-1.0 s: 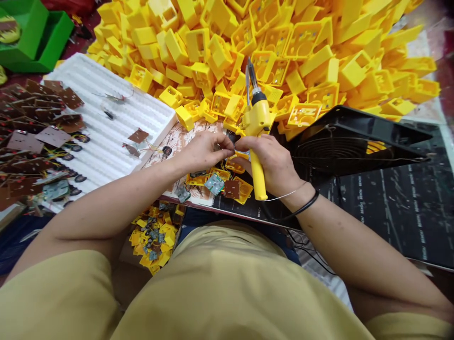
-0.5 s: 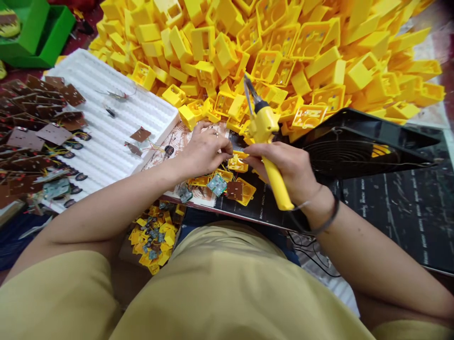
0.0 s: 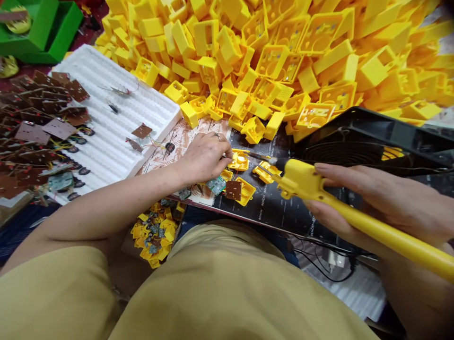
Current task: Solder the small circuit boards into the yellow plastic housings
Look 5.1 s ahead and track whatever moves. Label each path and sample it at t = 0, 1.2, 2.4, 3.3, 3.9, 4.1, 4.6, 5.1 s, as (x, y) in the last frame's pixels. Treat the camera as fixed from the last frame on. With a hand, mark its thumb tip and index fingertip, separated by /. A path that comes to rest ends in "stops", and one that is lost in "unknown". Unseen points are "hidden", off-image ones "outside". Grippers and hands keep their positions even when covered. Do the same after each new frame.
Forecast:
yellow soldering gun: (304, 181) (282, 181) (286, 178) (353, 158) (283, 152) (291, 158) (284, 159) (285, 158)
yellow plastic housing: (265, 172) (265, 172) (265, 172) (265, 172) (265, 178) (265, 178) (258, 178) (256, 178)
brown wired circuit board: (233, 190) (233, 190) (233, 190) (233, 190) (233, 190) (233, 196) (217, 154) (218, 152)
left hand: (227, 159)/(226, 159) (227, 158)/(225, 161) (227, 158)/(226, 161) (234, 147)/(227, 150) (237, 167)/(234, 171) (247, 180)/(227, 168) (207, 164)/(209, 155) (213, 168)/(214, 158)
right hand: (305, 197)/(312, 171) (295, 202)/(298, 198) (298, 204)/(299, 196) (304, 199)/(312, 169) (264, 189)/(266, 174) (269, 189)/(269, 178) (261, 191)/(263, 179) (259, 190)/(261, 176)

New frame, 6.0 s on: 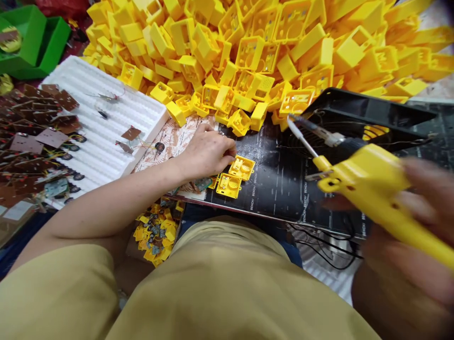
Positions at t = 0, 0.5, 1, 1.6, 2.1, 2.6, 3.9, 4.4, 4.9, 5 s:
yellow soldering gun: (280, 172) (288, 189) (305, 185) (305, 184) (302, 193) (285, 194) hidden hidden (300, 148) (262, 146)
yellow plastic housing: (242, 168) (242, 168) (242, 168) (242, 168) (242, 168) (242, 168) (219, 180) hidden hidden hidden
yellow plastic housing: (228, 186) (228, 186) (228, 186) (228, 186) (228, 186) (228, 186) (210, 205) hidden hidden hidden
yellow plastic housing: hidden hidden hidden hidden hidden hidden hidden hidden (240, 174) (243, 184)
left hand: (230, 157)/(231, 158) (232, 155)/(233, 159) (234, 155)/(232, 160) (236, 156)/(231, 161) (229, 162)/(226, 168) (232, 163)/(227, 169) (214, 199)/(224, 179) (259, 130)/(262, 99) (227, 174)/(220, 157) (221, 177)/(225, 147)

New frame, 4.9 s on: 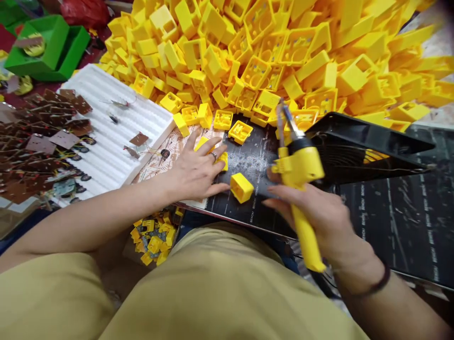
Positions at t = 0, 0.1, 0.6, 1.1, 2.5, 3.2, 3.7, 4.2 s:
yellow soldering gun: (301, 167) (264, 162) (286, 172) (281, 175) (288, 176) (234, 165) (247, 190) (262, 218)
yellow plastic housing: (241, 187) (243, 197) (247, 196) (251, 199) (249, 198) (251, 196) stops
yellow plastic housing: hidden hidden (187, 176) (206, 187) (213, 191) (223, 188) (226, 191) (226, 191)
yellow plastic housing: (222, 161) (225, 153) stops
yellow plastic housing: (204, 145) (198, 145) (187, 150) stops
left hand: (228, 185)/(223, 167) (222, 187)/(228, 158) (192, 189)/(193, 171) (211, 202)/(203, 176) (150, 160)/(158, 149) (196, 173)/(198, 174) (214, 179)/(216, 179) (216, 179)/(216, 179)
right hand: (265, 202)/(264, 190) (239, 203)/(242, 186) (257, 207)/(258, 194) (255, 211)/(253, 194) (250, 208)/(260, 183) (215, 197)/(212, 183) unknown

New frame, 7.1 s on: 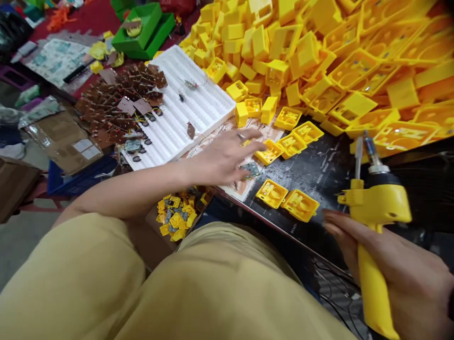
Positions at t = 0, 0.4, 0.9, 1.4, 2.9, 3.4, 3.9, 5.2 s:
yellow soldering gun: (377, 205) (363, 192) (364, 183) (345, 176) hidden (341, 249) hidden (368, 243)
yellow plastic housing: (301, 205) (303, 207) (280, 192) stops
left hand: (242, 167)/(253, 153) (206, 131)/(201, 132) (202, 128)/(200, 124) (202, 121)/(194, 118) (273, 187)/(265, 189) (273, 187)/(265, 190) (271, 186)/(264, 189) (271, 187)/(267, 186)
right hand: (325, 227)/(323, 214) (299, 216)/(313, 196) (289, 210)/(317, 185) (280, 205)/(302, 183) unknown

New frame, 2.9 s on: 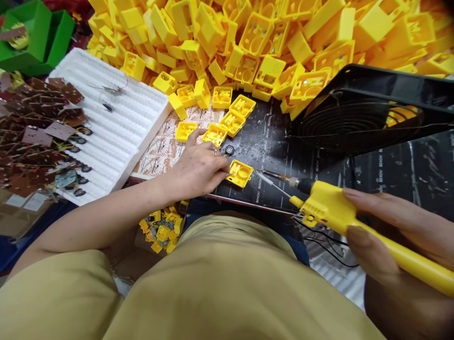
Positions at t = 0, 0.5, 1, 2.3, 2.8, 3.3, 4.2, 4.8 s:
yellow soldering gun: hidden (285, 207) hidden (299, 193) (300, 195) (301, 196) (310, 190) (283, 138)
left hand: (226, 171)/(221, 175) (226, 171)/(221, 176) (225, 171)/(221, 175) (226, 172)/(223, 171) (217, 163)/(216, 163) (226, 162)/(226, 166) (227, 162)/(225, 169) (234, 190)/(247, 174)

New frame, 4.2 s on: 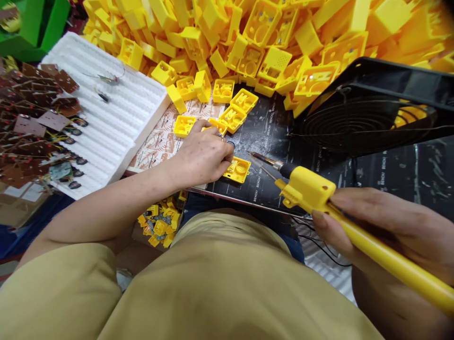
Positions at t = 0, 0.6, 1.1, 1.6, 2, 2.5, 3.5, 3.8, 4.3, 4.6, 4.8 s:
yellow soldering gun: (309, 191) (284, 136) (266, 97) (268, 136) (268, 143) (244, 142) (266, 140) (262, 128) (252, 131) hidden hidden
yellow plastic housing: (217, 126) (217, 126) (217, 126) (210, 168) (226, 160) (222, 165) (230, 166) (230, 166) (237, 168) stops
yellow plastic housing: (233, 117) (233, 117) (233, 117) (250, 162) (254, 173) (255, 172) (256, 172) (252, 170) (251, 172) (261, 169) (261, 169)
yellow plastic housing: (185, 126) (185, 126) (185, 126) (185, 126) (185, 126) (195, 164) (222, 162) stops
small wired circuit board: (108, 78) (108, 78) (108, 78) (108, 78) (108, 78) (108, 78) (89, 58) (80, 47) hidden hidden hidden
left hand: (226, 160)/(224, 166) (232, 188)/(245, 172) (191, 153)/(196, 129) (202, 171)/(228, 160) (231, 175)/(229, 152) (185, 167)/(210, 165) (131, 79)/(124, 76) (60, 14)/(75, 29) (203, 159)/(207, 162) stops

